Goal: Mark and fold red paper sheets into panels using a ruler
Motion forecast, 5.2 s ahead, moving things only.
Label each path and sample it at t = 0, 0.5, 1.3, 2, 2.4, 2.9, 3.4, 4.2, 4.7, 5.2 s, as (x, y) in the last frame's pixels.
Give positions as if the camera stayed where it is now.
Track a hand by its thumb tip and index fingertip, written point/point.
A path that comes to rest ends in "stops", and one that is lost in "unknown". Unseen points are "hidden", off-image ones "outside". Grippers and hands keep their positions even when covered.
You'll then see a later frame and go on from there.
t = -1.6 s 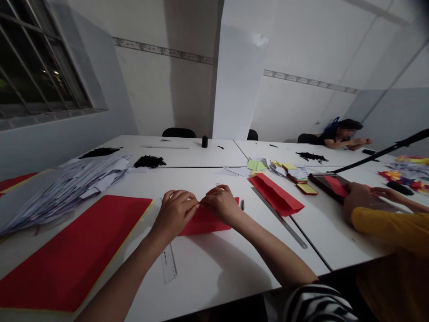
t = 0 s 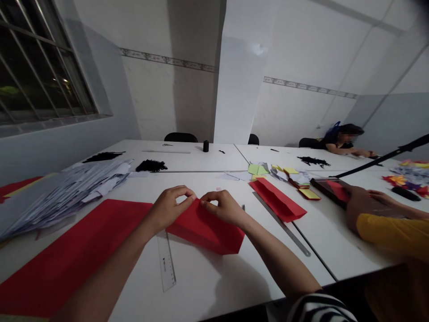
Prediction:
creased red paper sheet: (203, 227) (200, 223) (193, 199) (202, 236) (200, 236) (197, 232) (203, 230) (206, 230) (205, 229) (202, 230)
left hand: (196, 196)/(195, 202) (192, 193)/(191, 198) (182, 204)/(185, 205) (189, 242)/(189, 231) (177, 251)/(176, 244) (171, 251)/(170, 246) (187, 257)/(187, 239) (188, 261)/(196, 243) (189, 260)/(195, 245) (187, 256)/(189, 240)
right hand: (204, 203)/(198, 207) (213, 206)/(210, 213) (230, 212)/(224, 218) (228, 239)/(229, 224) (208, 274)/(210, 244) (230, 245)/(229, 249) (227, 251)/(226, 249) (220, 259)/(217, 246) (221, 256)/(219, 245) (221, 256)/(221, 242)

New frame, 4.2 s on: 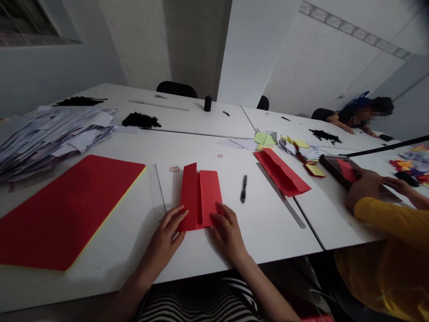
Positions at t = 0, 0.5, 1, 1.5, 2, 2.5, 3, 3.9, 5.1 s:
clear plastic ruler: (157, 194) (157, 194) (157, 194) (157, 194) (157, 194) (157, 194) (157, 194) (157, 194) (159, 205)
left hand: (181, 228)/(189, 212) (182, 227)/(188, 214) (180, 223)/(182, 208) (183, 226)/(188, 213) (178, 223)/(183, 212) (180, 226)/(185, 215) (184, 229)/(197, 217) (192, 220)/(204, 218) (162, 194)/(154, 182)
right hand: (214, 227)/(212, 215) (216, 225)/(214, 214) (216, 225)/(216, 212) (215, 227)/(215, 214) (220, 221)/(219, 208) (236, 213)/(232, 215) (236, 214)/(231, 215) (216, 226)/(218, 211) unknown

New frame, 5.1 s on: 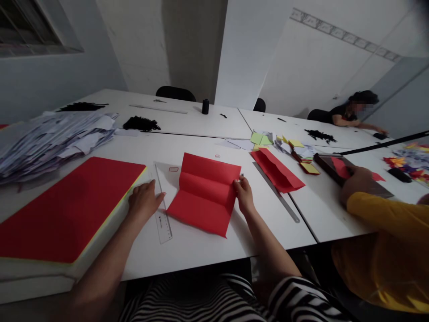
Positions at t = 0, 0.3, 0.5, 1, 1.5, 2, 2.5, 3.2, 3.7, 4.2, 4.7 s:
creased red paper sheet: (199, 192) (199, 192) (200, 190) (198, 196) (198, 205) stops
clear plastic ruler: (159, 203) (151, 203) (148, 204) (151, 182) (195, 205) (198, 205) (198, 207) (199, 206) (199, 205) stops
left hand: (162, 192)/(154, 182) (156, 191)/(157, 176) (156, 191)/(155, 176) (157, 171)/(157, 167) (202, 190)/(199, 184) (199, 192)/(199, 182) (199, 195)/(200, 184) (199, 194)/(200, 183) stops

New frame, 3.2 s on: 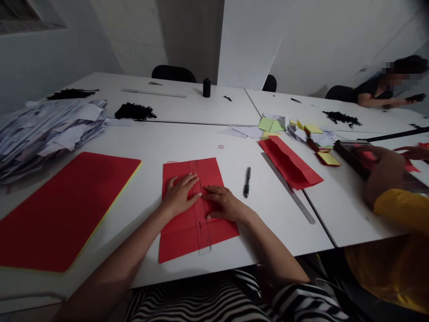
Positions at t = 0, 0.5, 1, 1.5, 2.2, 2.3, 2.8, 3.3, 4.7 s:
right hand: (208, 220)/(201, 197) (208, 220)/(202, 196) (208, 219)/(202, 196) (210, 218)/(204, 196) (210, 217)/(204, 196) (210, 217)/(203, 196) (210, 219)/(203, 197) (209, 219)/(202, 197) (226, 182)/(226, 173)

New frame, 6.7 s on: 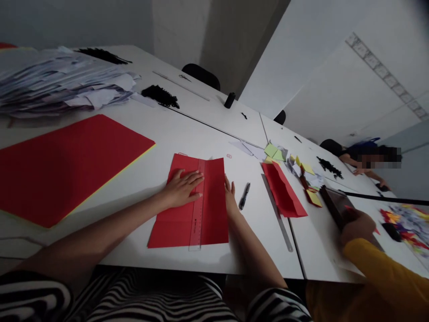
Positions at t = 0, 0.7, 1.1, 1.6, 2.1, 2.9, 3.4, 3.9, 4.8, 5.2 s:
creased red paper sheet: (193, 202) (186, 204) (188, 200) (189, 201) (189, 203) (183, 208) (182, 208) (181, 206) (183, 206) (185, 203)
clear plastic ruler: (198, 205) (195, 247) (196, 247) (197, 248) (199, 210) (192, 214) (192, 215) (194, 212) (193, 247) (194, 246)
left hand: (200, 194)/(205, 179) (195, 187)/(200, 189) (195, 188)/(198, 189) (193, 187)/(197, 190) (200, 192)/(204, 180) (197, 192)/(205, 182) (195, 190)/(202, 183) (196, 192)/(202, 179) (191, 189)/(200, 184) (192, 188)/(199, 184)
right hand: (216, 193)/(213, 178) (208, 193)/(204, 178) (210, 202)/(204, 187) (213, 249)/(201, 234) (215, 219)/(207, 209) (210, 175)/(205, 175) (210, 163)/(205, 163) (207, 167)/(202, 168) (209, 162)/(204, 162) (212, 175)/(204, 172)

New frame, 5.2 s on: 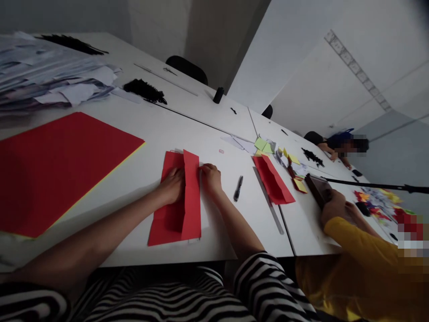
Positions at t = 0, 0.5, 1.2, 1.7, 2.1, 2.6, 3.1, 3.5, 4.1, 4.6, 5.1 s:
creased red paper sheet: (181, 200) (183, 199) (184, 196) (186, 196) (181, 200) (186, 197) (187, 197) (190, 195) stops
clear plastic ruler: (193, 241) (194, 240) (194, 241) (195, 240) (194, 202) (178, 200) (174, 199) (177, 197) stops
left hand: (187, 185)/(194, 181) (190, 186)/(192, 182) (190, 185)/(193, 181) (188, 185)/(191, 185) (191, 188)/(195, 176) (181, 186)/(185, 174) (177, 186)/(178, 173) (179, 187)/(181, 173) stops
right hand: (205, 171)/(198, 168) (206, 188)/(200, 186) (207, 220)/(201, 214) (210, 248)/(201, 240) (213, 207)/(213, 191) (208, 174)/(205, 177) (211, 174)/(207, 178) stops

